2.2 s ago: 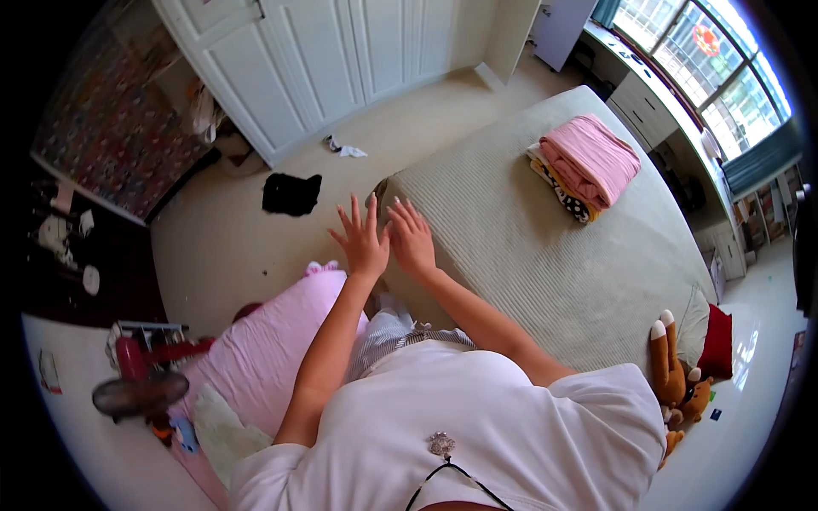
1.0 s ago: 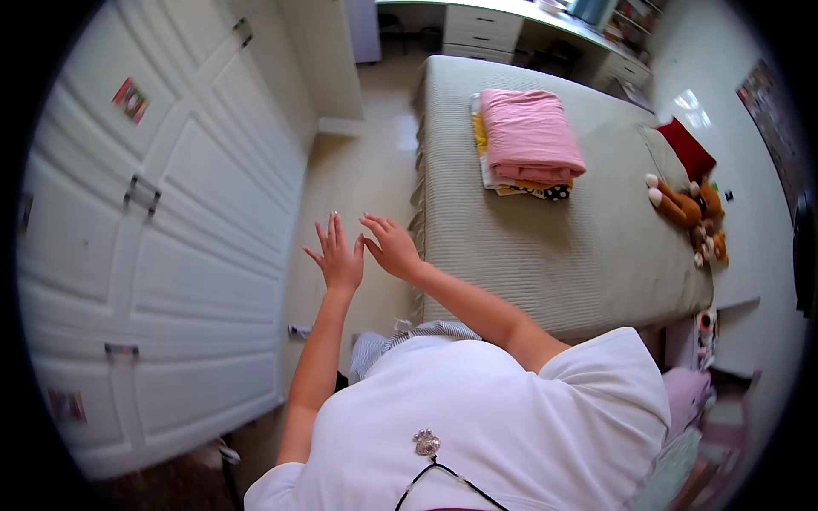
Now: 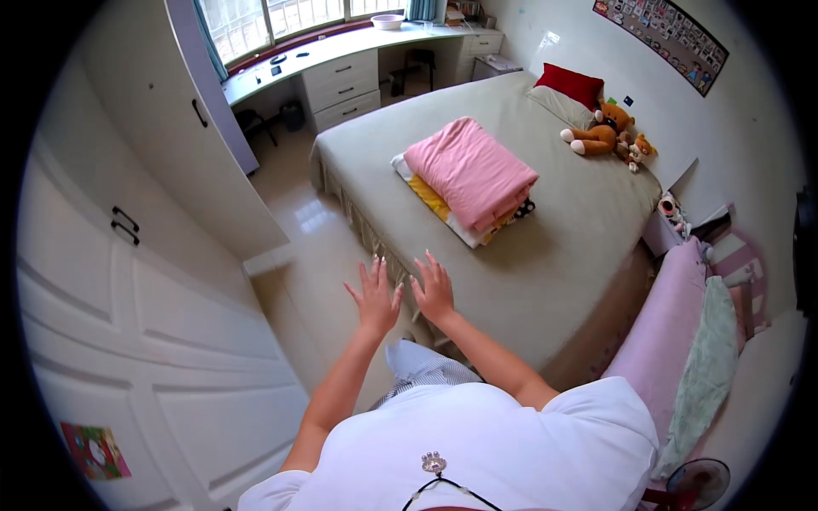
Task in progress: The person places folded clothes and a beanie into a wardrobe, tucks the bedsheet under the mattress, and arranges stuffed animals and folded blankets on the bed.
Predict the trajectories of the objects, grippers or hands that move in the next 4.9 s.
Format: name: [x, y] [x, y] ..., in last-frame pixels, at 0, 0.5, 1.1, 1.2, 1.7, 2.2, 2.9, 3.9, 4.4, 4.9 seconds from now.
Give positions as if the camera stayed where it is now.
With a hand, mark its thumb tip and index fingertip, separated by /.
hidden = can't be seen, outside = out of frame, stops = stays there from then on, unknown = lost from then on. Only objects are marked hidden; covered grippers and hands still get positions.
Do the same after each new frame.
left hand: [399, 288]/[381, 263] [409, 185]/[401, 161] [428, 144]/[436, 126] [426, 141]/[434, 123] [443, 135]/[451, 119] [441, 126]/[446, 109] [328, 92]/[329, 80] [338, 50]/[340, 42] [365, 38]/[371, 32] [382, 32]/[388, 27]
right hand: [414, 283]/[419, 262] [420, 180]/[428, 163] [433, 150]/[446, 141] [431, 147]/[444, 138] [449, 140]/[462, 131] [445, 129]/[457, 120] [331, 93]/[338, 86] [340, 55]/[346, 50] [367, 42]/[374, 40] [382, 36]/[389, 35]

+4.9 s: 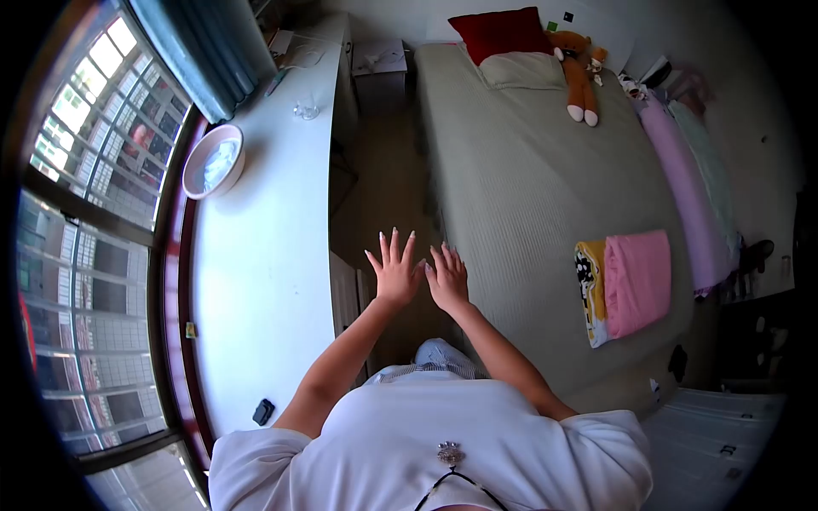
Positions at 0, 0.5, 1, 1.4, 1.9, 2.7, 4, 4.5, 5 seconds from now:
small lavender nightstand: [380, 70] [380, 70] [380, 70] [380, 70] [380, 70] [378, 68] [394, 70] [393, 58] [397, 59]
left hand: [423, 264]/[411, 235] [423, 143]/[415, 116] [401, 71]/[391, 56] [396, 44]/[390, 34] [397, 27]/[390, 23] [361, 50]/[355, 53] [377, 51]/[370, 57] [376, 51]/[369, 52] [415, 25]/[415, 21]
right hand: [427, 268]/[434, 248] [430, 142]/[431, 141] [406, 80]/[408, 79] [404, 57]/[407, 58] [412, 33]/[414, 34] [393, 45]/[399, 38] unknown

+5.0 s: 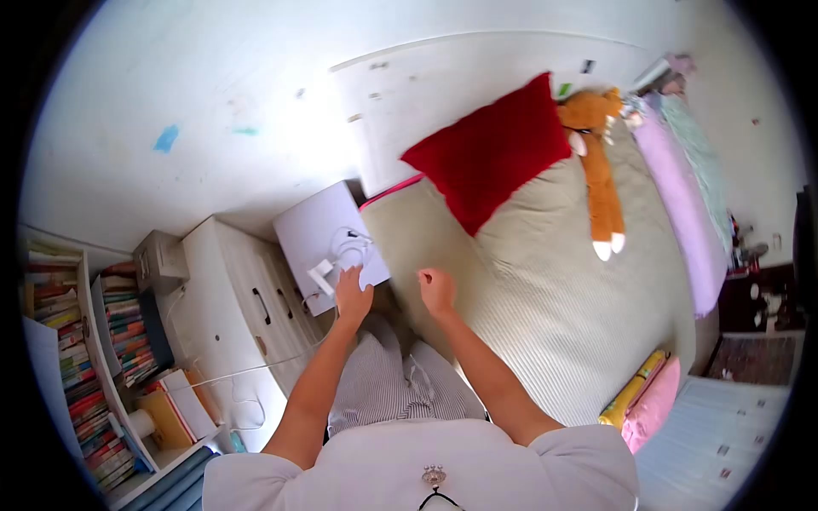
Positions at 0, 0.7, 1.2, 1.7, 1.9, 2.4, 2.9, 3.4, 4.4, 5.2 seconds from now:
left hand: [367, 286]/[359, 265] [523, 391]/[536, 381] [522, 477]/[524, 476] outside outside outside outside outside outside [666, 490]/[668, 487]
right hand: [420, 273]/[422, 275] [558, 422]/[573, 423] [528, 490]/[522, 490] outside outside outside outside outside outside [674, 480]/[674, 480]

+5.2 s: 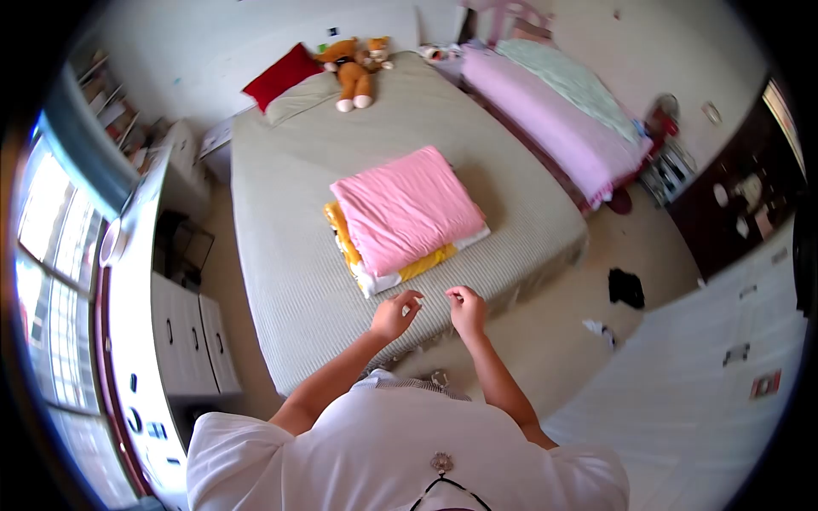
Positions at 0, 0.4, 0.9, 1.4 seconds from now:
left hand: [417, 307]/[419, 297] [379, 287]/[377, 278] [363, 242]/[363, 238] [394, 211]/[394, 207]
right hand: [452, 294]/[450, 292] [415, 268]/[412, 266] [399, 223]/[406, 232] [430, 206]/[425, 201]

